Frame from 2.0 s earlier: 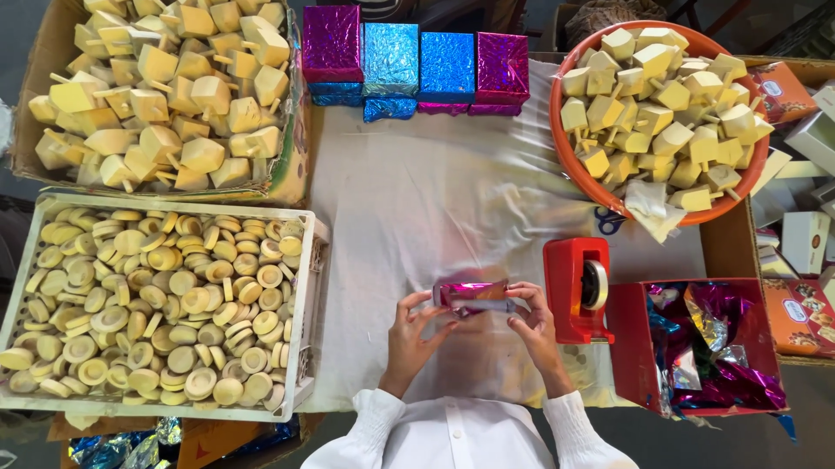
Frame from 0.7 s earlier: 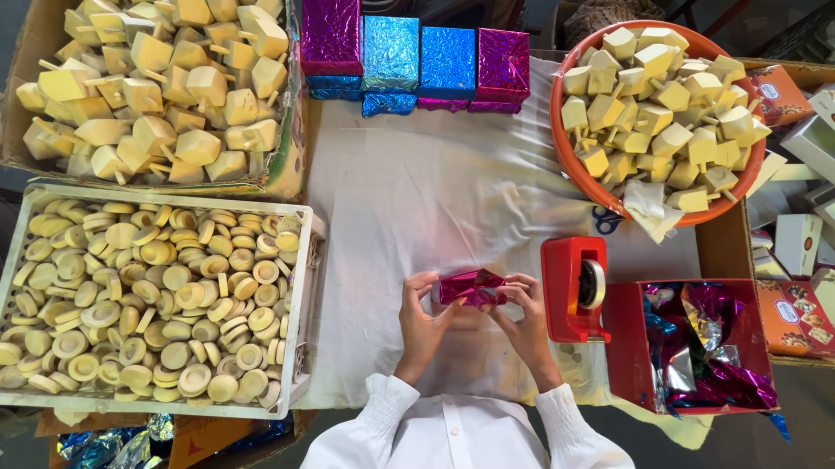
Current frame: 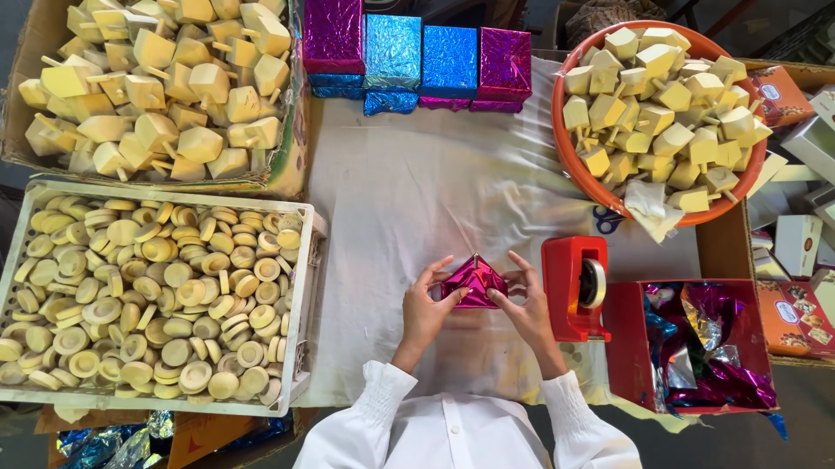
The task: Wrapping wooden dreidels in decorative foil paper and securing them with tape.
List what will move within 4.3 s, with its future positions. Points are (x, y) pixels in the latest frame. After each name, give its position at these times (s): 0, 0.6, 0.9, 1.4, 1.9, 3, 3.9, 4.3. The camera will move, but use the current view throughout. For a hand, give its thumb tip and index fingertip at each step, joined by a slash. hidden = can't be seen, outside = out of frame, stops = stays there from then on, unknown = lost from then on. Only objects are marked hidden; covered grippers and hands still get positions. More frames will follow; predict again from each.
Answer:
left hand: (467, 290)/(448, 256) (463, 281)/(452, 257) (463, 285)/(457, 259) (462, 286)/(466, 267) (472, 309)/(472, 277) (464, 305)/(481, 290) stops
right hand: (490, 291)/(511, 254) (483, 303)/(496, 257) (485, 293)/(490, 266) (491, 293)/(490, 283) (492, 288)/(492, 281) (500, 298)/(504, 270) (498, 281)/(496, 272) (491, 299)/(489, 278)

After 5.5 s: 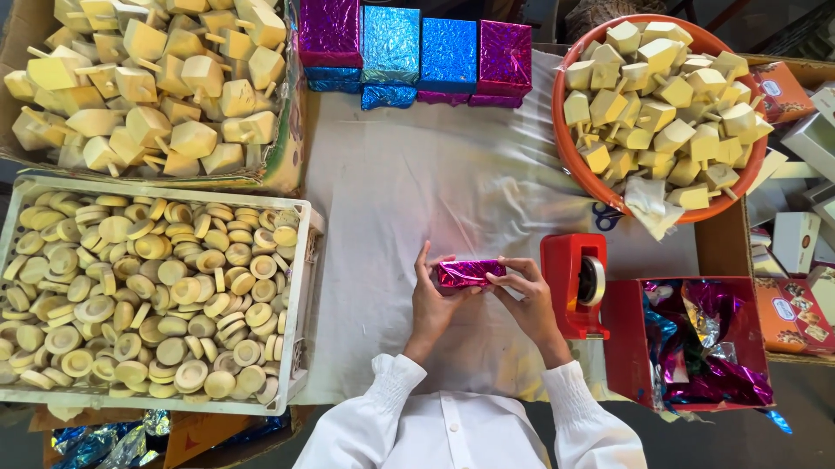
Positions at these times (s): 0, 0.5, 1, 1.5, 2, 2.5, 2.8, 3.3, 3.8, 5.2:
piece of clear tape: hidden hidden hidden (601, 324) (605, 327) (601, 346) (600, 351) (539, 357) (491, 288) (485, 289)
left hand: (480, 289)/(425, 243) (478, 290)/(440, 249) (479, 283)/(439, 246) (482, 282)/(440, 246) (480, 282)/(444, 250) (480, 283)/(444, 250) (480, 285)/(443, 252) (479, 283)/(445, 253) (475, 284)/(448, 256) (472, 289)/(448, 260)
right hand: (492, 289)/(488, 274) (543, 289)/(552, 274) (603, 333)/(609, 329) (603, 332)/(603, 330) (605, 338)/(609, 329) (600, 352)/(612, 355) (597, 349)/(607, 357) (530, 357)/(541, 353) (488, 290)/(501, 285) (482, 289)/(497, 290)

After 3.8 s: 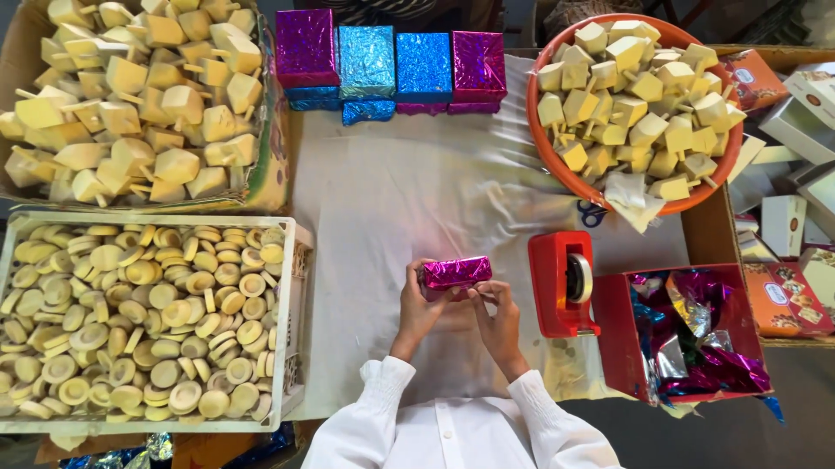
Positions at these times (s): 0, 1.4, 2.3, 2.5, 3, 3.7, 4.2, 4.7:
magenta foil-wrapped box: (455, 274) (455, 277) (459, 292) (462, 301) (454, 279) stops
left hand: (458, 287)/(431, 262) (456, 292)/(431, 265) (458, 305)/(439, 279) (458, 320)/(448, 295) (435, 338)/(443, 306) unknown
right hand: (472, 293)/(484, 287) (466, 292)/(479, 292) (515, 302)/(509, 308) (524, 300)/(499, 302) (476, 309)/(487, 289) (439, 304)/(460, 262) stops

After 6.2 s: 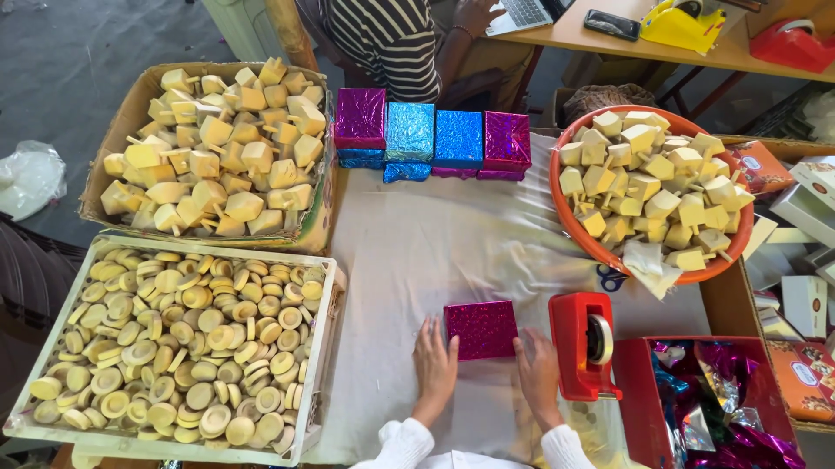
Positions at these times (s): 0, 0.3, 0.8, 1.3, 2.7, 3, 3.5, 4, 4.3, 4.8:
magenta foil-wrapped box: (480, 330) (482, 322) (484, 320) (485, 332) (441, 214) (441, 185) (425, 143) (430, 119) (430, 123) (425, 115)
left hand: (456, 338)/(439, 317) (489, 328)/(471, 299) (488, 329)/(472, 299) (449, 352)/(443, 340) (427, 256)/(421, 253) (429, 228)/(420, 223) (424, 184)/(415, 182) (439, 178)/(402, 160) (418, 185)/(432, 159) (423, 166)/(433, 143)
right hand: (515, 340)/(526, 326) (491, 326)/(496, 298) (491, 327)/(496, 299) (516, 354)/(522, 339) (514, 358)/(517, 351) (514, 359)/(517, 351) (515, 366)/(518, 358) (516, 372)/(519, 365) (518, 374)/(520, 366) (520, 379)/(523, 371)

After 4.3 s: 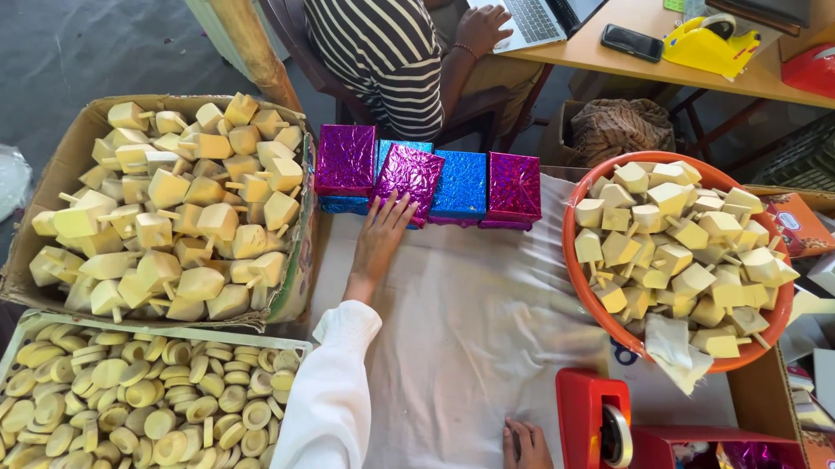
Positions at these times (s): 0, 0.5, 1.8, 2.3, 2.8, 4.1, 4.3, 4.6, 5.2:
magenta foil-wrapped box: (407, 182) (402, 165) (372, 200) stops
wooden dreidel: hidden hidden hidden hidden hidden (459, 403) (462, 433) (460, 429) (460, 425)
left hand: (399, 225)/(415, 199) (405, 202)/(417, 175) unknown
right hand: (507, 429)/(510, 420) (510, 430)/(513, 421) (513, 428)/(517, 418) (498, 438)/(502, 421) (540, 338)/(539, 333) (481, 390)/(478, 382) (515, 368)/(504, 356) (613, 285)/(614, 275) (610, 227)/(609, 186)

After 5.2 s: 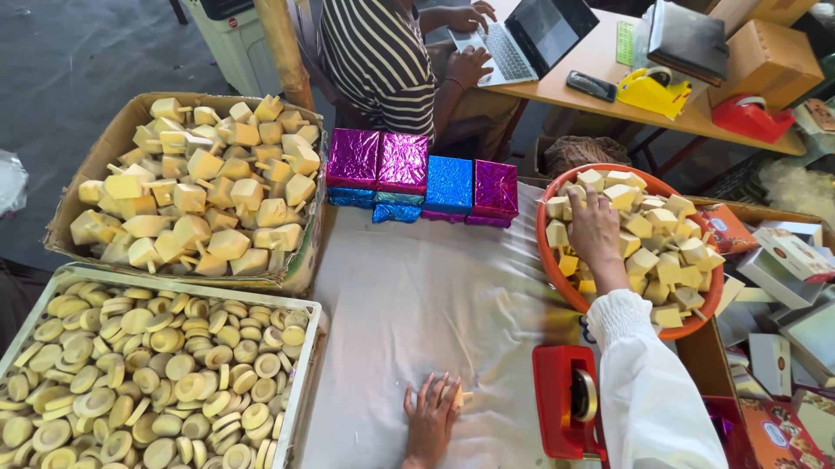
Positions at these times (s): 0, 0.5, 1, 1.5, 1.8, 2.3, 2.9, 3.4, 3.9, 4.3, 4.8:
small white cloth: (634, 327) (634, 327) (634, 327) (634, 327) (608, 334) (565, 344) (471, 403) (485, 410) (462, 393) (464, 396) (452, 393)
left hand: (456, 405)/(457, 380) (457, 405)/(459, 379) (459, 404)/(460, 379) (464, 408)/(433, 377) (461, 407)/(434, 380) (457, 408)/(437, 384) (458, 398)/(446, 366) (484, 439)/(472, 388) (449, 407)/(440, 379) stops
right hand: (575, 221)/(571, 188) (574, 221)/(570, 209) (590, 216)/(610, 207) (462, 362)/(466, 332) (604, 285)/(633, 270) (580, 338)/(577, 334) (504, 385)/(495, 376) (490, 408)/(483, 395) (467, 405)/(470, 376) (469, 419)/(460, 384) (461, 421)/(450, 386)

